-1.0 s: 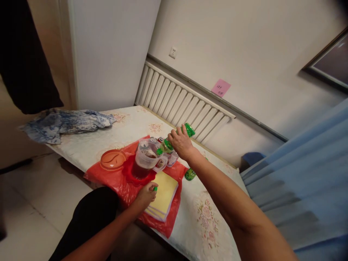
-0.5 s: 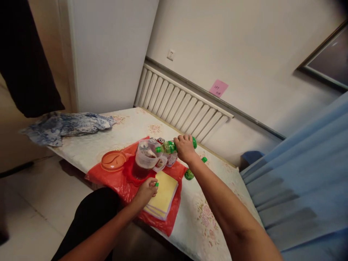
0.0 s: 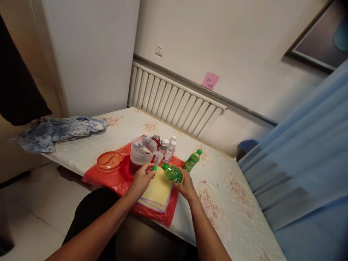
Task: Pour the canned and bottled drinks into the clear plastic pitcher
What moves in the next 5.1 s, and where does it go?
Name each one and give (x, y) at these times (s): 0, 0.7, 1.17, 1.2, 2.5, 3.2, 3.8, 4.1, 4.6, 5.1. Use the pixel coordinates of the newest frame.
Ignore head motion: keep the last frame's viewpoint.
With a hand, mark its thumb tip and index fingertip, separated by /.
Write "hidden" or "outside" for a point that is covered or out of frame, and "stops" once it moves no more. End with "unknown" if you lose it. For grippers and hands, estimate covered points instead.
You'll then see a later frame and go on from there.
green plastic tea bottle: (171, 161) (175, 192) (175, 196) (175, 196) (183, 169) (180, 158) (170, 158) stops
green bottle cap: (155, 168) (167, 181) (168, 185) (168, 185) (189, 157) (186, 148) (176, 149) stops
left hand: (156, 172)/(156, 166) (167, 184)/(169, 179) (167, 188)/(171, 183) (167, 188)/(171, 183) (161, 184)/(163, 182) (161, 186)/(161, 188) stops

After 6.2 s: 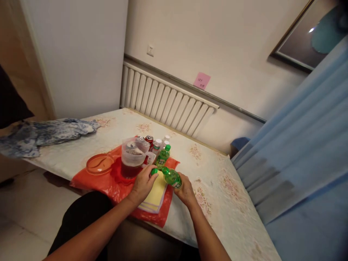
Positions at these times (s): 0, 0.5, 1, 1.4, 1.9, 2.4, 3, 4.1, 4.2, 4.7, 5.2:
green plastic tea bottle: (172, 178) (161, 150) (160, 142) (157, 138) (156, 136) (160, 148) (165, 188) (170, 196) (171, 195) (177, 189) (183, 164)
green bottle cap: (154, 172) (147, 184) (146, 185) (145, 184) (145, 184) (145, 184) (150, 177) (160, 183) (161, 182) (175, 175) (187, 152)
left hand: (156, 174)/(158, 169) (149, 187)/(150, 182) (148, 190)/(149, 184) (149, 188)/(148, 184) (149, 188)/(148, 184) (150, 185)/(148, 182) (151, 181)/(152, 174) (158, 187)/(164, 180) (159, 186)/(165, 179) (158, 184)/(159, 180) (152, 189)/(154, 187)
right hand: (174, 183)/(172, 178) (172, 157)/(167, 145) (165, 144)/(161, 137) (159, 139)/(157, 135) (157, 137)/(155, 135) (167, 152)/(163, 141) (168, 195)/(168, 182) (172, 203)/(171, 190) (172, 203)/(171, 190) (174, 196)/(177, 183) (178, 171)/(181, 162)

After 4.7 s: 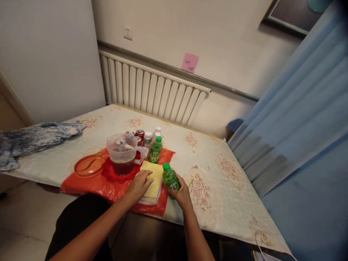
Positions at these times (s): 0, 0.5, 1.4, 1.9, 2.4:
green plastic tea bottle: (171, 181) (175, 154) (165, 142) stops
green bottle cap: (166, 167) (178, 141) (168, 132) stops
left hand: (151, 178)/(153, 174) (148, 183)/(150, 181) (148, 184)/(150, 180) (147, 184)/(150, 181) (148, 184)/(150, 184)
right hand: (169, 187)/(171, 174) (172, 162)/(174, 152) (162, 148)/(165, 140) (166, 149)/(172, 143) (159, 189)/(158, 179)

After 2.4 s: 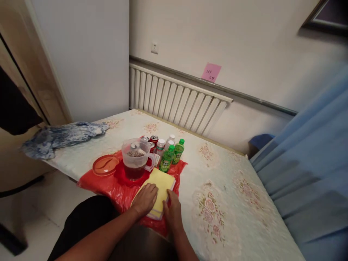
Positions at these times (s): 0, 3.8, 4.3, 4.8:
left hand: (156, 193)/(158, 193) (160, 184)/(161, 196) (159, 185)/(161, 196) (167, 187)/(164, 197)

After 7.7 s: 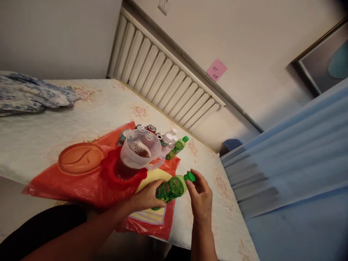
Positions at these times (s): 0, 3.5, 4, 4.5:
green plastic tea bottle: (171, 189) (167, 195) (168, 195) (165, 193)
left hand: (163, 205)/(168, 185) (155, 215)/(163, 190) stops

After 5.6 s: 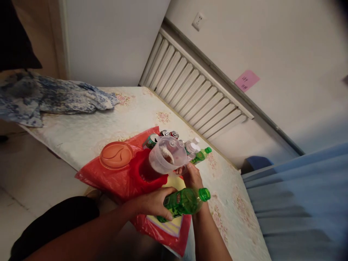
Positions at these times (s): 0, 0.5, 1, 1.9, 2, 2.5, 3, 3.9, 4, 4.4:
green plastic tea bottle: (184, 202) (182, 202) (185, 200) (167, 160) (166, 159) (166, 163) stops
clear plastic pitcher: (164, 158) (163, 156) (192, 152) (220, 174) (218, 174) (210, 178) (208, 177) (204, 175) stops
left hand: (171, 223)/(178, 199) (168, 224)/(177, 198) (169, 220)/(180, 196) (162, 174)/(164, 160) (161, 174)/(163, 159) (157, 178)/(164, 165) stops
right hand: (188, 163)/(182, 172) (185, 156)/(188, 168) (222, 151)/(225, 164) (254, 166)/(262, 183) (250, 166)/(258, 183) (239, 162)/(246, 180) (232, 159)/(242, 175) (225, 156)/(235, 171) stops

